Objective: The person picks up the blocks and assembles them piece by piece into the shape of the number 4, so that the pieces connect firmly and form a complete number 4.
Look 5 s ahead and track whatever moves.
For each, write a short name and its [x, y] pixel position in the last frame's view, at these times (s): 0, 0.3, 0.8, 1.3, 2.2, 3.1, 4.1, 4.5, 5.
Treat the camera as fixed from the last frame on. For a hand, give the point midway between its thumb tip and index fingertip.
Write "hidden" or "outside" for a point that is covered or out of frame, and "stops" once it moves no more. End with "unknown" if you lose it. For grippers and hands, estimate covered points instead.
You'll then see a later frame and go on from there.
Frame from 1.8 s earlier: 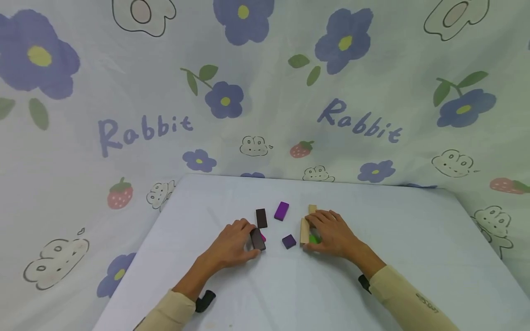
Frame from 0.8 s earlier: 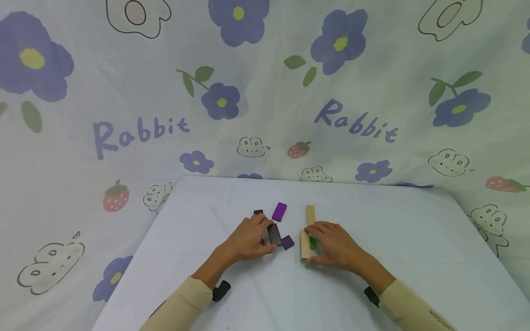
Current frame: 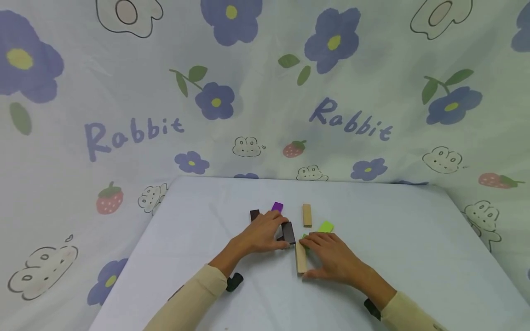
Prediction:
long light wooden block: [301, 257] [301, 262] [301, 268] [301, 269] [299, 270] [298, 268] [296, 268] stops
left hand: [280, 235] [281, 235] [286, 238] stops
right hand: [294, 261] [293, 265] [293, 270] [292, 273] [291, 273] [290, 278] [289, 276] stops

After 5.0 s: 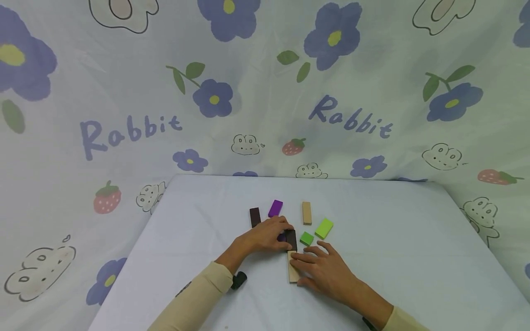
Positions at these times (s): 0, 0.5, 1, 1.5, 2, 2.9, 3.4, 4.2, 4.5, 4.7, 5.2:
left hand: [284, 240] [285, 241] [285, 241] [285, 239] [285, 249] [286, 256] stops
right hand: [285, 275] [285, 275] [286, 277] [292, 262] [300, 250] [306, 243] [309, 237] [300, 243] stops

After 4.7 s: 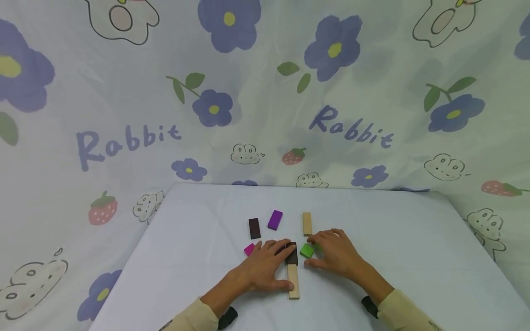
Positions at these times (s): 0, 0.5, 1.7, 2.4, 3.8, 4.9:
small green square block: [307, 250] [308, 250] [307, 249] [307, 249] [307, 240] [305, 236]
right hand: [298, 255] [298, 256] [297, 255] [296, 254] [297, 244] [294, 241]

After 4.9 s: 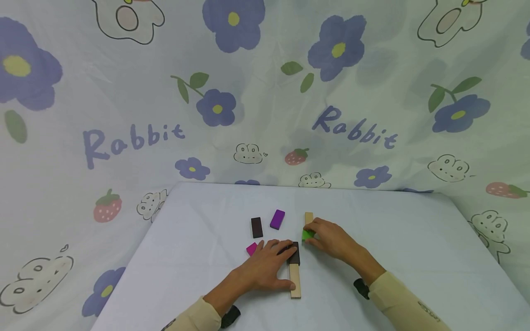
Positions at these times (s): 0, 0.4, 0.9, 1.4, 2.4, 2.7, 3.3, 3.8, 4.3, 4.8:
small green square block: [307, 235] [307, 234] [304, 232] [300, 230] [294, 233] stops
right hand: [297, 240] [297, 239] [294, 236] [289, 234] [284, 236] stops

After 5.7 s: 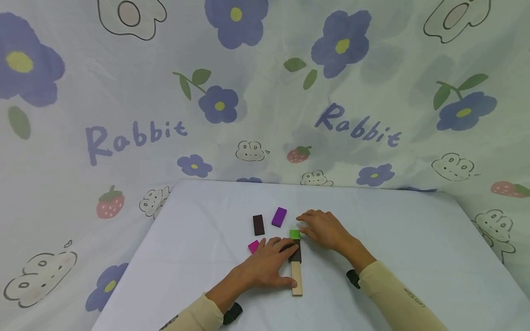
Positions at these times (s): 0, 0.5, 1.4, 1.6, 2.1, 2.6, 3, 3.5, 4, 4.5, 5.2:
right hand: [290, 227] [302, 226] [314, 240] [315, 241] [315, 245] [317, 244] [319, 243] [319, 242] [319, 243] [318, 243] [312, 241]

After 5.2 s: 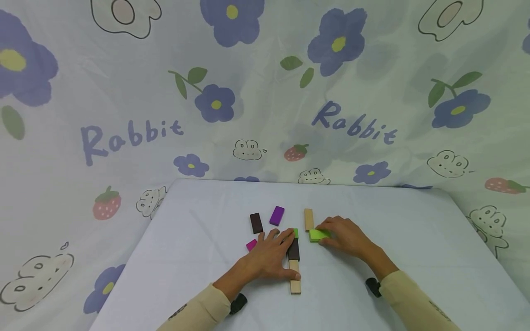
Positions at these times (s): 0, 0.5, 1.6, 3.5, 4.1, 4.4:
lime green rectangular block: [320, 235] [316, 234] [308, 233] stops
right hand: [310, 239] [306, 237] [299, 236] [298, 237] [297, 236] [300, 223]

